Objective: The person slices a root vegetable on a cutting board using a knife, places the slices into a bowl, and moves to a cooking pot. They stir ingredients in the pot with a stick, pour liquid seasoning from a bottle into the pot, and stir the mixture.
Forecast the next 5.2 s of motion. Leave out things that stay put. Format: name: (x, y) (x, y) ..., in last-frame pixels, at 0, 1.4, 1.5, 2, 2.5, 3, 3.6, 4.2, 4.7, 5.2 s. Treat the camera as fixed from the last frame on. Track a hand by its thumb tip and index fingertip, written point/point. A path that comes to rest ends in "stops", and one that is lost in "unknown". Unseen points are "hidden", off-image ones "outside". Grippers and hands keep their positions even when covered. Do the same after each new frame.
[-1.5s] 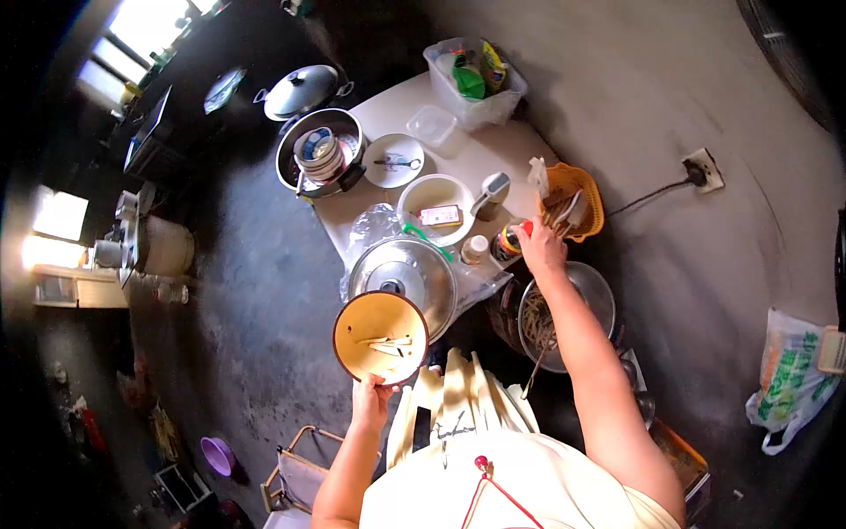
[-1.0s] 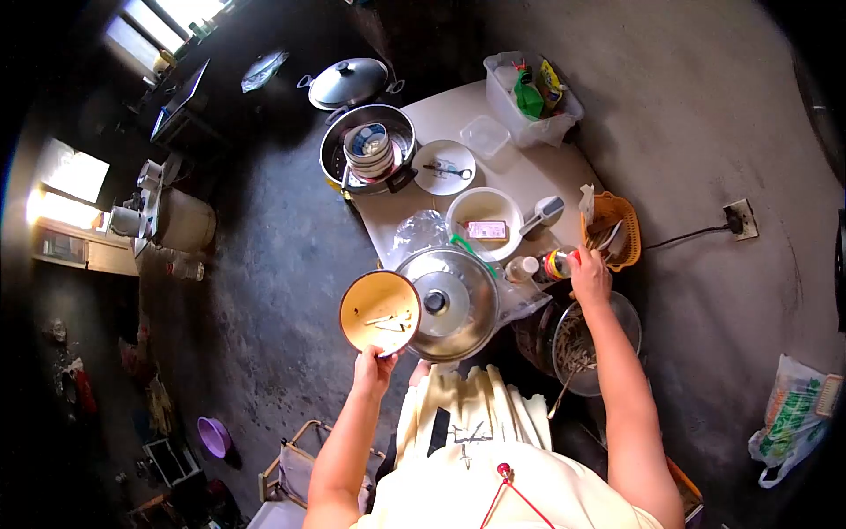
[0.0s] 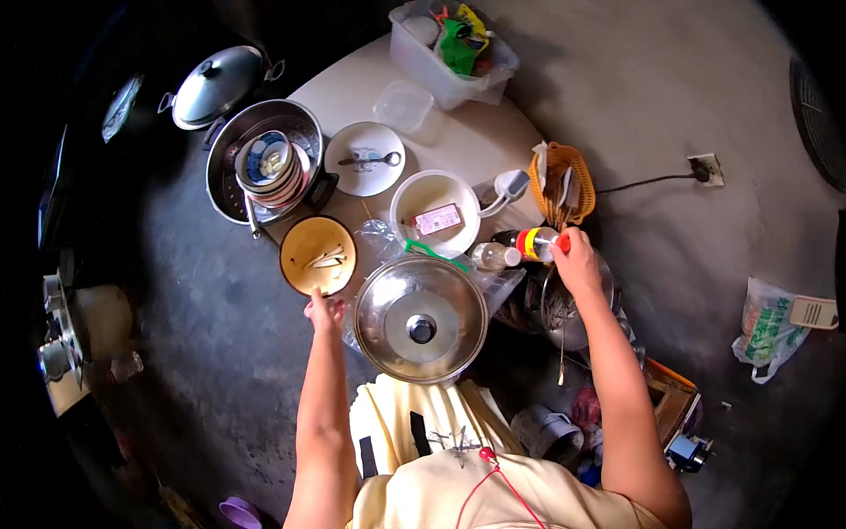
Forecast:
soy sauce bottle with red cap: (531, 243) (605, 386) (603, 388) (583, 389) (579, 380) (574, 374) (575, 368) (579, 365) (580, 364) (593, 356)
left hand: (319, 285)/(317, 298) (597, 402)/(602, 366) (596, 405)/(602, 369) (585, 414)/(587, 375) (589, 396)/(589, 375) (582, 387)/(580, 371) (586, 378)/(585, 366) (593, 374)/(590, 363) (592, 374)/(590, 363) (596, 379)/(586, 346)
right hand: (555, 246)/(568, 236) (659, 384)/(655, 377) (655, 384)/(649, 378) (633, 355)/(624, 361) (620, 337)/(615, 345) (610, 328)/(605, 337) (605, 320)/(601, 330) (606, 317)/(601, 326) (607, 316)/(602, 327) (629, 335)/(626, 328)

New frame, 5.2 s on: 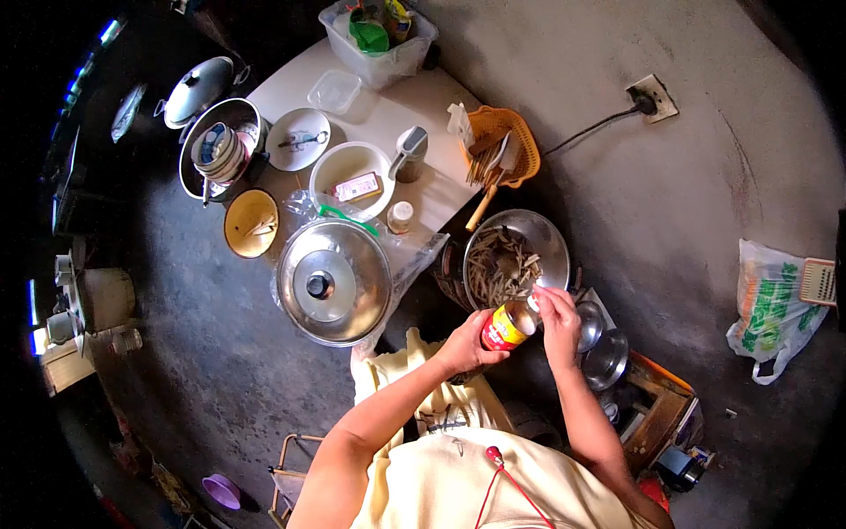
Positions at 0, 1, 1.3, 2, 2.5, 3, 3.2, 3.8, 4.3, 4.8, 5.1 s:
soy sauce bottle with red cap: (505, 328) (428, 198) (434, 183) (443, 190) stops
long metal stirring spatula: hidden (460, 323) (460, 323) (497, 312) (534, 321) hidden hidden hidden hidden (526, 349) (491, 340)
left hand: (507, 356)/(498, 315) (373, 259)/(355, 205) (278, 283)/(274, 262) (269, 316)/(268, 299) (302, 372)/(299, 358) (314, 408)/(313, 395) (290, 404)/(289, 390) (283, 400)/(282, 387) (272, 409)/(273, 399) (272, 405)/(272, 395) (275, 402)/(275, 390)
right hand: (541, 298)/(538, 290) (440, 183)/(464, 173) (440, 172)/(460, 168) (490, 336)/(511, 335) (535, 330)/(539, 326) (494, 355)/(493, 353) (507, 349)/(502, 348) (494, 347)/(487, 345) (507, 333)/(504, 332) (516, 345)/(511, 343) (483, 337)/(481, 334)

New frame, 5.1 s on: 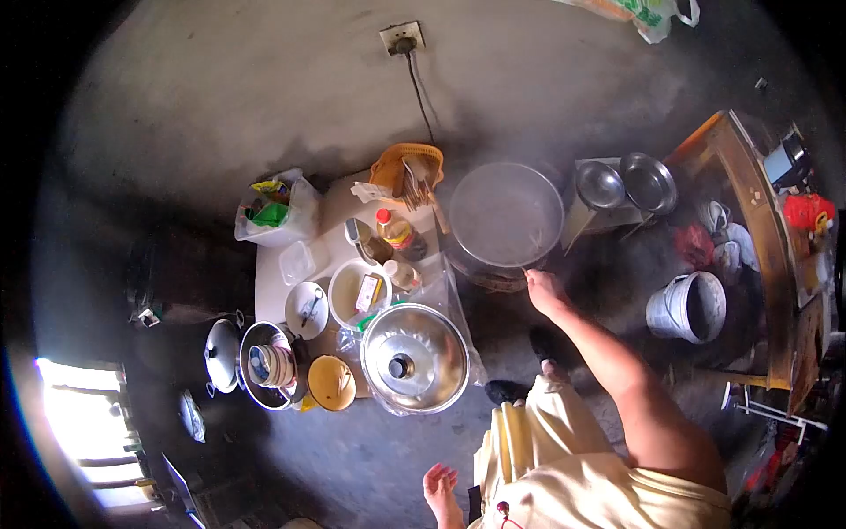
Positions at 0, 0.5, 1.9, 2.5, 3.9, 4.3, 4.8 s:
long metal stirring spatula: (520, 264) hidden (537, 239) hidden (502, 263) (522, 225) (515, 270)
right hand: (531, 274)/(530, 276) (542, 235)/(542, 236) (547, 244)/(546, 246) (551, 232)/(550, 236) (539, 277)/(534, 269) (542, 230)/(541, 221) (564, 264)/(558, 258)

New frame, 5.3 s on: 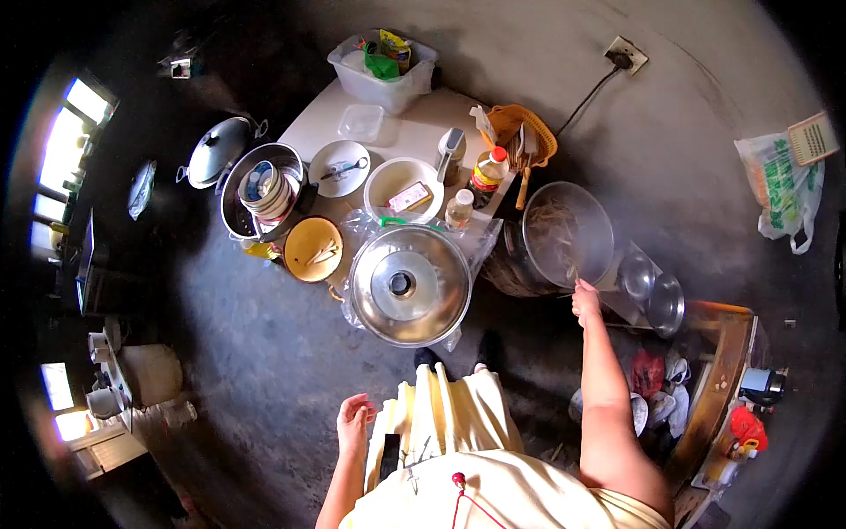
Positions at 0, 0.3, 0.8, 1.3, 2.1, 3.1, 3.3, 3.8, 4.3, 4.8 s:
long metal stirring spatula: (574, 264) (554, 269) (575, 267) (580, 271) (568, 266) (581, 296) stops
small pink and yellow seasoning box: (410, 197) (410, 197) (410, 197) (410, 197) (400, 173) (447, 364) (459, 391) (589, 415) (628, 432) (637, 421)
left hand: (365, 406)/(365, 397) (361, 392)/(361, 381) (398, 288)/(399, 273) (401, 222)/(396, 210) (387, 186)/(386, 159) (401, 385)/(392, 362) (420, 416)/(411, 406) (588, 452)/(595, 441) (644, 438)/(639, 433) (630, 417)/(626, 418)
right hand: (577, 284)/(574, 277) (565, 291)/(566, 284) (583, 290)/(584, 281) (589, 290)/(589, 274) (574, 279)/(571, 260) (461, 394)/(464, 368) (476, 415)/(477, 389) (592, 436)/(600, 419) (630, 450)/(637, 431) (638, 451)/(674, 430)

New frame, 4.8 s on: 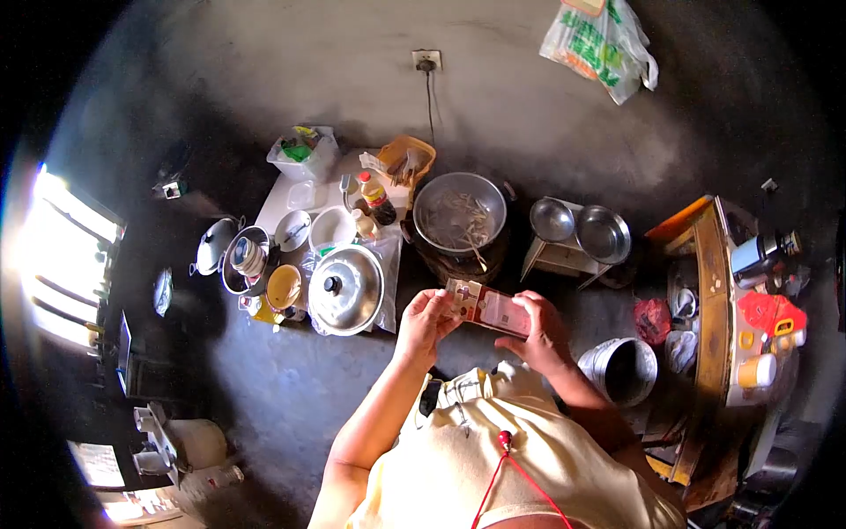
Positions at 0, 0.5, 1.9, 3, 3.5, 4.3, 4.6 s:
small pink and yellow seasoning box: (489, 308) (473, 239) (471, 169) (474, 173) (418, 222) (326, 302) (310, 245)
left hand: (441, 291)/(445, 297) (363, 285)/(372, 284) (368, 360)/(368, 358) (365, 355)/(364, 351) (347, 309)/(351, 304) (300, 301)/(301, 295) (293, 358)/(294, 354)
right hand: (501, 337)/(519, 298) (477, 256)/(492, 245) (482, 175)/(484, 162) (483, 177)/(486, 167) (423, 229)/(418, 217) (335, 295)/(325, 282) (303, 250)/(308, 246)

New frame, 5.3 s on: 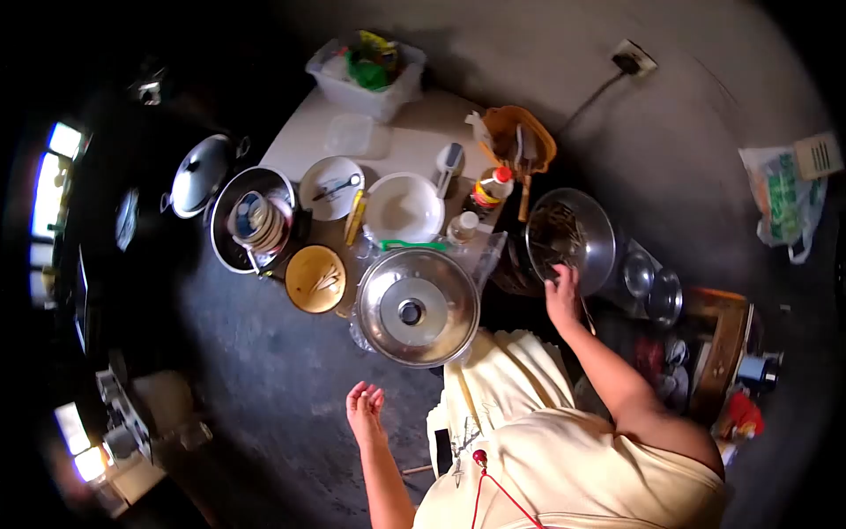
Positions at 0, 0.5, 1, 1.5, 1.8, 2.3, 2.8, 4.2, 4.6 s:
long metal stirring spatula: (584, 311) (584, 285) (573, 279) (598, 269) (590, 277) (603, 265) (575, 290) (580, 293) (582, 304)
glass dispenser with gray lid: (449, 164) (449, 164) (449, 164) (449, 164) (449, 164) (449, 164) (449, 164) (481, 121) (592, 182)
left hand: (363, 392)/(362, 384) (358, 372)/(359, 365) (371, 371)/(372, 364) (431, 291)/(433, 283) (459, 261)/(445, 242) (465, 249)/(452, 226) (475, 227)/(464, 206) (483, 103)/(474, 127) (606, 194)/(587, 181)
right hand: (550, 282)/(557, 268) (588, 299)/(586, 303) (590, 305)/(589, 293) (606, 291)/(605, 281) (600, 301)/(598, 288) (610, 289)/(610, 275) (587, 324)/(587, 308) (592, 322)/(599, 313) (582, 328)/(585, 319)

